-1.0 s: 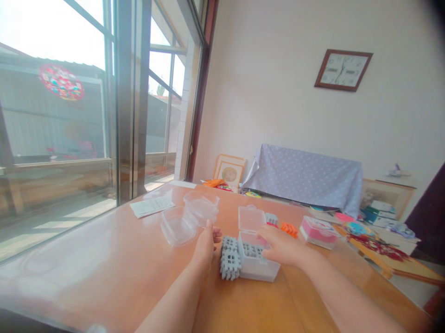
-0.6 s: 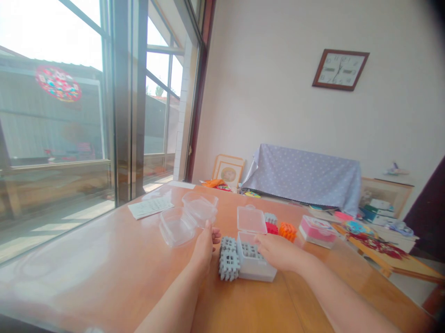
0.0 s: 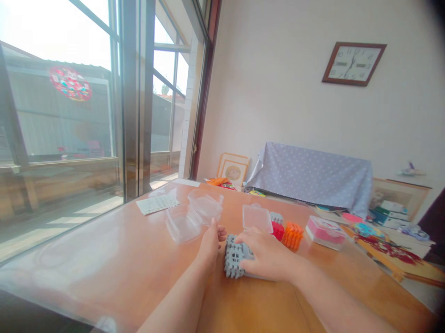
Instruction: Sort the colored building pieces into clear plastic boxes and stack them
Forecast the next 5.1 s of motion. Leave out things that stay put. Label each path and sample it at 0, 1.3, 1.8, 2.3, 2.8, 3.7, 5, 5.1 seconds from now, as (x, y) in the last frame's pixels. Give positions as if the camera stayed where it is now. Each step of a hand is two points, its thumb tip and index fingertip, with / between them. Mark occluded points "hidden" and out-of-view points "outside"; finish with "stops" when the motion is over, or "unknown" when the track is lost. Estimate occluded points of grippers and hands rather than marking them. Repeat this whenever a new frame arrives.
grey waffle building piece: (236, 253) (261, 250) (261, 250) hidden hidden hidden hidden hidden
grey waffle building piece: hidden (234, 258) (234, 258) (235, 256) (234, 258) (255, 244) stops
right hand: (247, 263)/(240, 249) (277, 246)/(266, 240) (271, 244)/(267, 246) (242, 262)/(238, 251) (241, 269)/(237, 257) (262, 246)/(256, 239) unknown

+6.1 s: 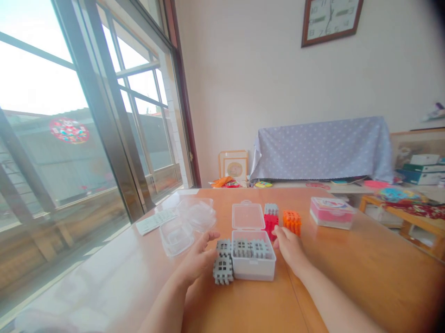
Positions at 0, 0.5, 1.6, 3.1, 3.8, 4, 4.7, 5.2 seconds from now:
grey waffle building piece: (225, 247) (225, 247) (225, 247) (244, 238) (255, 246) stops
left hand: (217, 253)/(220, 238) (217, 255)/(220, 241) (212, 247)/(214, 240) (252, 248)/(251, 236) (259, 250)/(263, 251) (255, 247)/(260, 255) (219, 246)/(225, 236) (217, 281)/(223, 255)

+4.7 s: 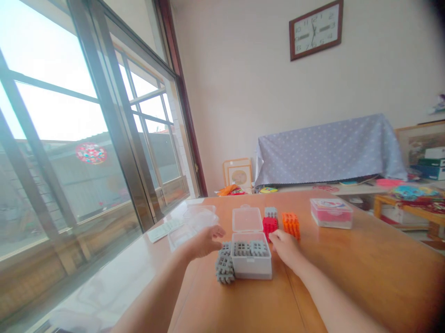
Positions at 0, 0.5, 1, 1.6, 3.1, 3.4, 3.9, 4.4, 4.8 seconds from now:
grey waffle building piece: (226, 250) (224, 249) (219, 251) (238, 239) (241, 247) (241, 247) (241, 247) hidden hidden
grey waffle building piece: hidden hidden hidden hidden (226, 248) (225, 249) (226, 229) (252, 243) (257, 244)
left hand: (220, 246)/(226, 237) (218, 278)/(223, 255) (212, 266)/(216, 249) (239, 250)/(239, 236) (220, 250)/(222, 239) (220, 257)/(224, 243) (223, 234)/(223, 227) (255, 250)/(255, 242) (254, 248)/(258, 246)

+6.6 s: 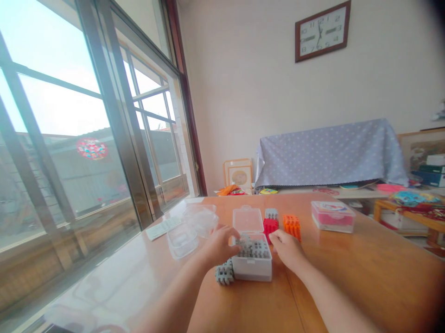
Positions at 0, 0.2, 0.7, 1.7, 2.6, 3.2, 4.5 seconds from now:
grey waffle building piece: (224, 270) (224, 270) (224, 270) (224, 266) (224, 263) (224, 263) (250, 243)
left hand: (238, 249)/(239, 240) (237, 250)/(239, 244) (239, 247)/(243, 250) (217, 269)/(221, 261) (218, 272)/(221, 258) (218, 273)/(222, 258) (255, 248)/(257, 245)

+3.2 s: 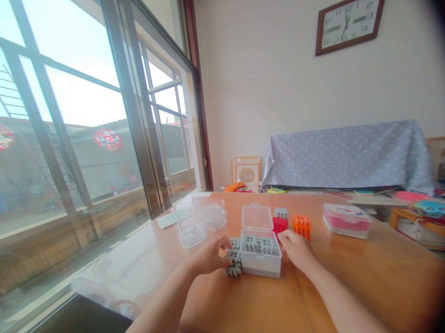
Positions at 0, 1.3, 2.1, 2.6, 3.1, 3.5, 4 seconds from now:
grey waffle building piece: (233, 255) (259, 238) (249, 241) (249, 241) (249, 241) hidden hidden
grey waffle building piece: (234, 243) (234, 243) (234, 243) (232, 245) (231, 238) (259, 231) (266, 242)
left hand: (227, 264)/(231, 251) (265, 244)/(267, 241) (236, 234)/(240, 232) (233, 251)/(235, 236) (230, 242)/(231, 231) (256, 238)/(259, 229) (267, 246)/(266, 242)
right hand: (281, 235)/(281, 244) (281, 232)/(281, 241) (281, 231)/(278, 238) (282, 230)/(280, 237) (283, 229)/(281, 237) (284, 230)/(281, 238) (286, 228)/(283, 237)

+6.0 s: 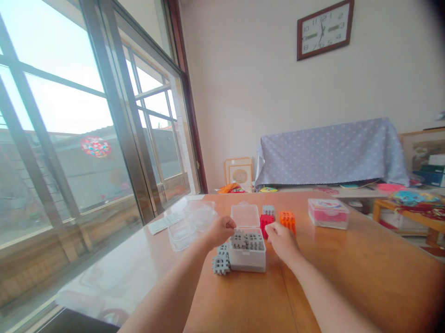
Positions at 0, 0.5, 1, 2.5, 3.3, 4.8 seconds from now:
grey waffle building piece: (221, 263) (221, 263) (221, 263) (220, 261) (217, 246) (253, 241)
left hand: (232, 233)/(235, 229) (237, 243)/(239, 237) (236, 237)/(241, 234) (219, 276)/(220, 256) (214, 254)/(213, 241) (246, 248)/(251, 247)
right hand: (268, 227)/(267, 235) (268, 226)/(266, 234) (266, 226)/(265, 235) (263, 229)/(264, 237) (264, 227)/(263, 229) (261, 245)/(256, 245)

